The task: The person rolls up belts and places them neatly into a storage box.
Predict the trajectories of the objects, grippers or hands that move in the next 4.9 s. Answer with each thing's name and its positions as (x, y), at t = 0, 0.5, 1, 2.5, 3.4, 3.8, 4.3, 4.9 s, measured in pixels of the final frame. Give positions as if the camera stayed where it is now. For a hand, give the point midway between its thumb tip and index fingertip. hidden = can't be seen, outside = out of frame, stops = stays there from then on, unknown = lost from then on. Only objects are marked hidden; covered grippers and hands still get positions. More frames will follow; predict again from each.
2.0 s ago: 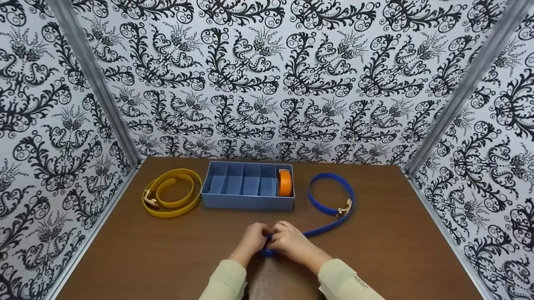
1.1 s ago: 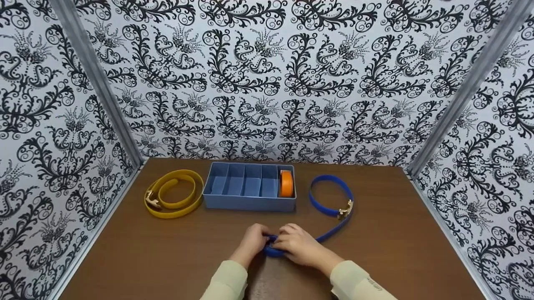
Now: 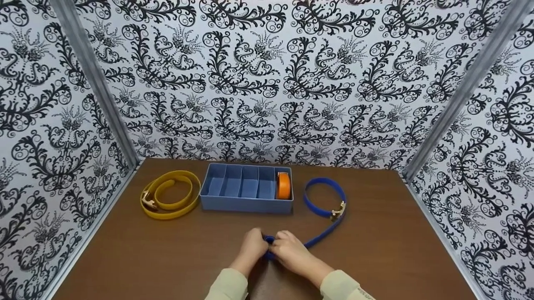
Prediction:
left hand: (266, 243) (270, 244) (271, 246) (275, 255) (277, 256) (275, 257) (278, 259) (277, 261)
right hand: (272, 254) (274, 257) (273, 255) (279, 252) (281, 252) (278, 252) (276, 258) (283, 250)

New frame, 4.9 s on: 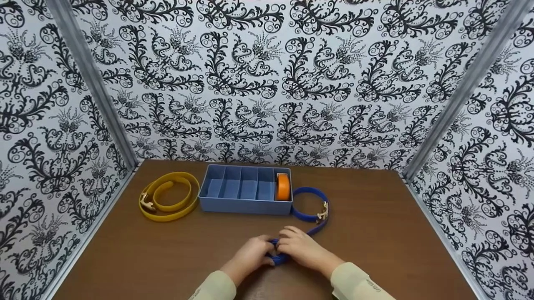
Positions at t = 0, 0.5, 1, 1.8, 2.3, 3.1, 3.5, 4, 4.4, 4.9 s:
right hand: (282, 252) (281, 259) (280, 260) (282, 252) (277, 261) (282, 254) (279, 258) (276, 259) (283, 253) (279, 251)

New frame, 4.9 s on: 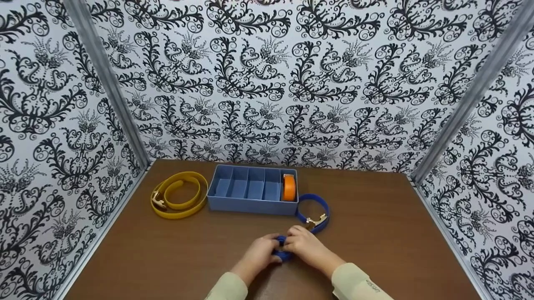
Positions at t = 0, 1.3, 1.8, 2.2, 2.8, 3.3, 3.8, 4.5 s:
blue belt with gold buckle: (320, 228) (283, 257) (279, 246) (277, 244) (282, 255) stops
right hand: (284, 251) (286, 260) (283, 261) (278, 261) (286, 259) (284, 261) (287, 263) (287, 255)

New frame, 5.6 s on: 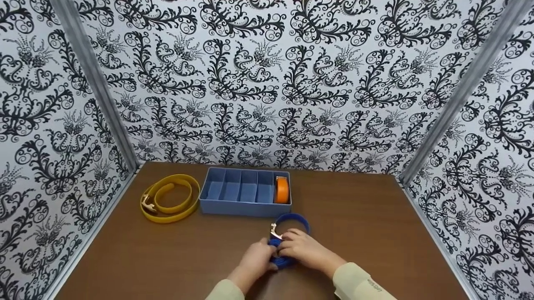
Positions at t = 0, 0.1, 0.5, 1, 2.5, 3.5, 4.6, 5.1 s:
left hand: (276, 266) (276, 266) (276, 266) (282, 266) (285, 265) (282, 268) (287, 270) (288, 270)

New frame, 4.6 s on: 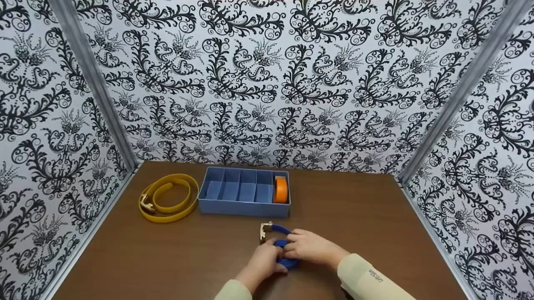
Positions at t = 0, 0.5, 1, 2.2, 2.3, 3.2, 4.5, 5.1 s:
blue belt with gold buckle: (285, 252) (284, 252) (283, 253) (284, 256) (284, 256) (285, 260) (280, 254) (277, 234)
left hand: (286, 270) (287, 270) (287, 266) (285, 270) (286, 270) (284, 273) (278, 263) (276, 243)
right hand: (288, 257) (287, 256) (286, 265) (288, 261) (289, 264) (288, 260) (285, 251) (284, 228)

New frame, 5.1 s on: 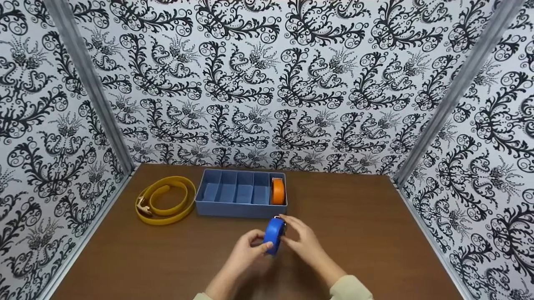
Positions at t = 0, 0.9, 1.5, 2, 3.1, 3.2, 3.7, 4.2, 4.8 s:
blue belt with gold buckle: (274, 235) (273, 239) (264, 239) (261, 227) (263, 187) (261, 186) (262, 190) stops
left hand: (273, 244) (273, 250) (263, 245) (261, 236) (260, 193) stops
right hand: (281, 229) (280, 230) (280, 227) (283, 210) stops

